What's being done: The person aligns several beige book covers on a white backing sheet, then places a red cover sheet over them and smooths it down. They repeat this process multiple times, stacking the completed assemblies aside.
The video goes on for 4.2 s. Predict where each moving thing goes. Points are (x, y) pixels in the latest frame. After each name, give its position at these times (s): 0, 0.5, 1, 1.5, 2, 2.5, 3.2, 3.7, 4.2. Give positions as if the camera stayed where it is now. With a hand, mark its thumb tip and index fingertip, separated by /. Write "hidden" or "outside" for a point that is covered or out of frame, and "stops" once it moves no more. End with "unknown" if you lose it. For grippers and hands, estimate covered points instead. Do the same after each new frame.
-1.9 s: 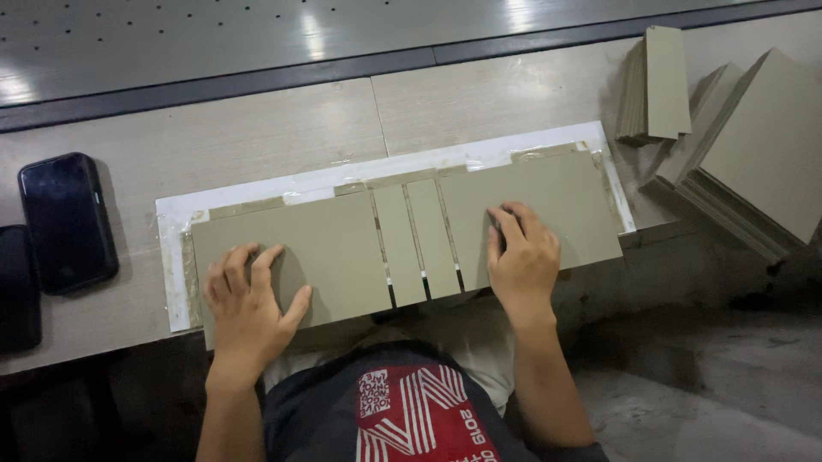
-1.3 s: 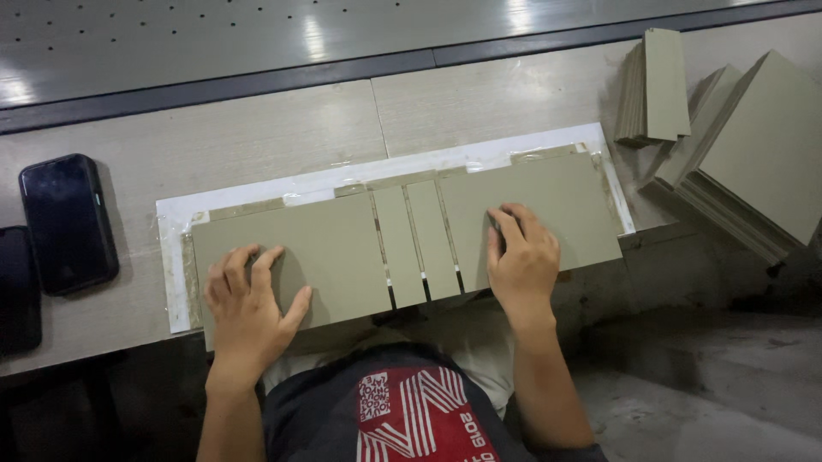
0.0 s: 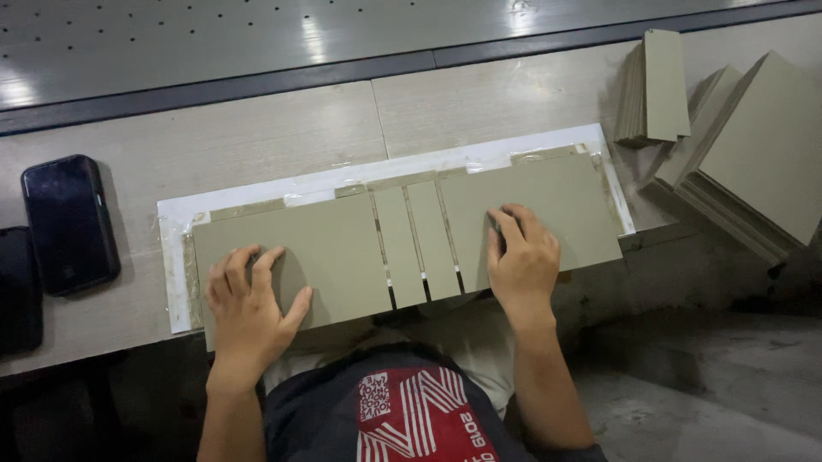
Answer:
right hand: (494, 233)/(493, 212) (493, 232)/(493, 213) (493, 234)/(493, 213) (492, 233)/(492, 213) (493, 233)/(492, 213) (493, 234)/(492, 213) (498, 242)/(493, 225) (495, 242)/(491, 223) (490, 118)/(493, 99)

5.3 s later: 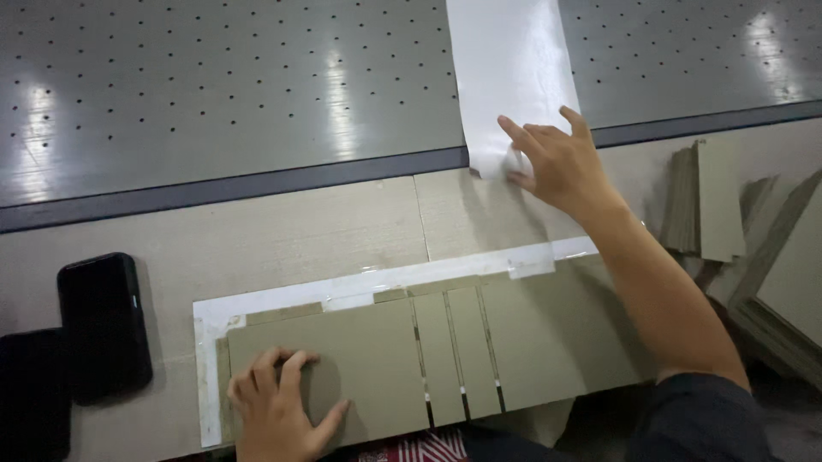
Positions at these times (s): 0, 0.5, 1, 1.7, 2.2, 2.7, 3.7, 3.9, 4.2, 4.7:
red cover sheet with white back: (510, 58) (492, 45) (463, 59) (587, 114) (534, 345) (610, 391) (480, 378) (478, 375) (477, 371) (476, 366)
left hand: (346, 405)/(312, 361) (323, 416)/(307, 360) (317, 415)/(306, 366) (328, 269)/(324, 225) (221, 236)/(231, 224) (102, 304)/(115, 259) (187, 360)/(189, 339) (190, 362)/(196, 333) (197, 357)/(203, 328) (206, 349)/(216, 322)
right hand: (512, 175)/(503, 122) (513, 161)/(499, 87) (488, 177)/(479, 99) (797, 87)/outside unknown

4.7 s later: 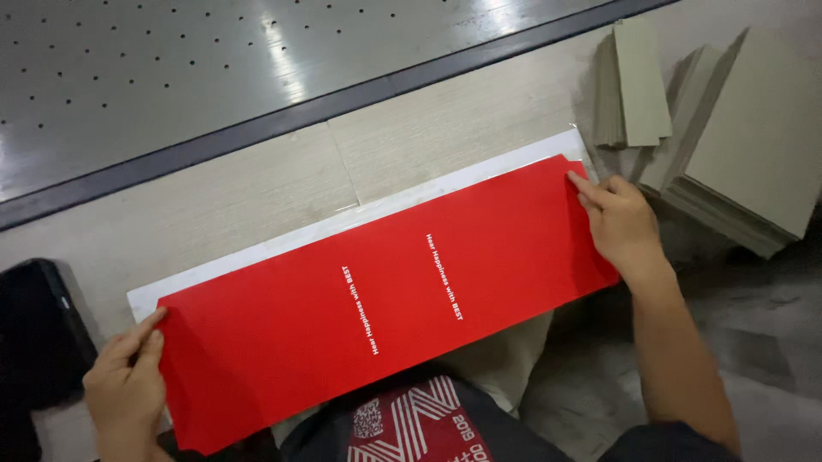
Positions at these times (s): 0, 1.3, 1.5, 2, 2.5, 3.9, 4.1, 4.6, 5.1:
left hand: (153, 336)/(157, 309) (164, 328)/(177, 304) (166, 331)/(176, 306) (175, 329)/(180, 306) (175, 327)/(183, 305) (183, 328)/(180, 312) (178, 328)/(178, 309) (274, 281)/(252, 247) (244, 300)/(185, 258)
right hand: (592, 197)/(572, 174) (608, 188)/(597, 162) (602, 189)/(592, 165) (602, 186)/(594, 166) (608, 184)/(599, 164) (594, 193)/(588, 168) (588, 193)/(594, 166) (429, 229)/(434, 188) (454, 207)/(464, 152)

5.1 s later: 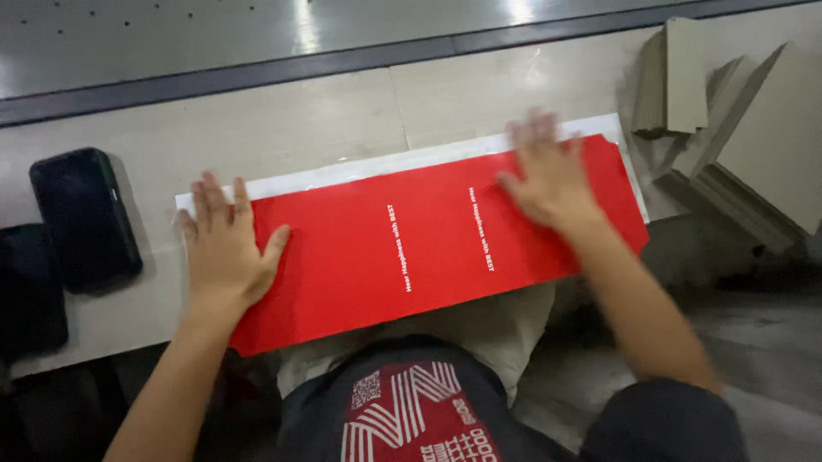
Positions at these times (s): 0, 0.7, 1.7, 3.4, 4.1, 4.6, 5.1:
large beige cardboard panel: (781, 139) (781, 139) (781, 139) (781, 139) (780, 142) (510, 185) (571, 233)
left hand: (288, 231)/(237, 181) (396, 285)/(369, 230) (402, 293)/(358, 226) (261, 25)/outside (374, 257)/(383, 209) (477, 299)/(467, 248) (488, 242)/(458, 179)
right hand: (497, 175)/(513, 125) (495, 269)/(508, 211) (474, 235)/(491, 175) unknown

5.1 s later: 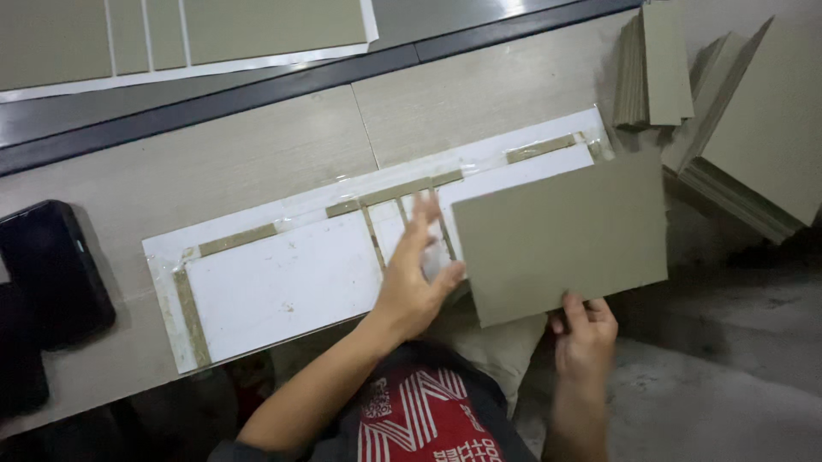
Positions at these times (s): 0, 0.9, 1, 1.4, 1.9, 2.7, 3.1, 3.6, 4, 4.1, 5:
large beige cardboard panel: (563, 239) (528, 218) (534, 221) stops
large beige cardboard panel: (773, 122) (773, 122) (773, 122) (784, 115) (793, 204) (295, 322) (303, 306) (307, 295) (308, 292) (309, 291) (303, 295)
left hand: (467, 268)/(435, 199) (483, 269)/(480, 223) (484, 269)/(486, 223) (487, 254)/(494, 216) (497, 271)/(505, 232) (211, 322)/(170, 299) (331, 320)/(303, 283) (332, 308)/(304, 270) (333, 305)/(303, 268) (334, 303)/(303, 267) (262, 285)/(253, 267)
right hand: (570, 296)/(571, 303) (592, 290)/(591, 287) (671, 269)/(685, 253) (747, 212)/(765, 182) (817, 264)/outside (362, 353)/(354, 352) (372, 340)/(356, 335) (369, 332)/(355, 329) (374, 332)/(357, 323) (380, 339)/(362, 321) (628, 170)/(628, 169)

